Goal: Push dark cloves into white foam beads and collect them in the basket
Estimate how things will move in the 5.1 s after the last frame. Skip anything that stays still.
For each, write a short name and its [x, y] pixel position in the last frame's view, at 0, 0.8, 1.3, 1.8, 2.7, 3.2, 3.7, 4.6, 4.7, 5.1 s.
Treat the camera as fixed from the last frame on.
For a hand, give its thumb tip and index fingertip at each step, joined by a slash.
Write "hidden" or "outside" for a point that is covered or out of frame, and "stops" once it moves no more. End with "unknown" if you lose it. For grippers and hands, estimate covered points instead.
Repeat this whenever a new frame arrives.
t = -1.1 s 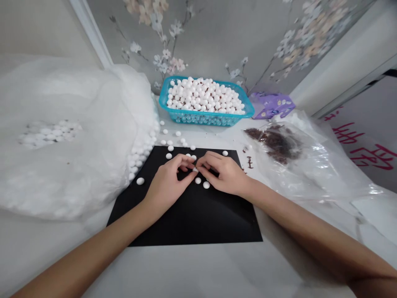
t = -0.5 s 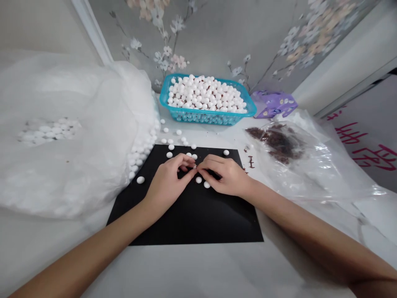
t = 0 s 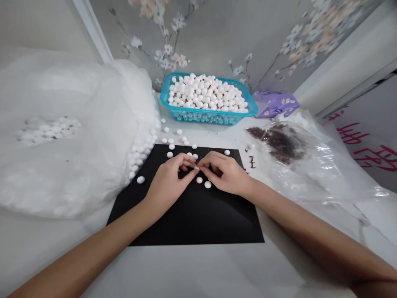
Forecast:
white foam bead: [197, 168] [197, 168] [198, 168] [197, 169] [189, 159] [198, 168] stops
small dark clove: hidden hidden hidden hidden [221, 166] [208, 158] [202, 164] stops
left hand: [197, 171]/[196, 165] [197, 171]/[196, 166] [197, 171]/[195, 166] [195, 172]/[195, 165] [190, 162]/[190, 159] [196, 172]/[197, 169] [197, 173]/[197, 165] [197, 172]/[200, 162] [197, 172]/[198, 165] [197, 173]/[196, 169]
right hand: [204, 169]/[199, 170] [205, 168]/[198, 170] [206, 170]/[197, 171] [211, 165]/[202, 168] [224, 168]/[225, 172] [212, 157]/[211, 162] [205, 166]/[205, 170] [204, 165]/[204, 169] stops

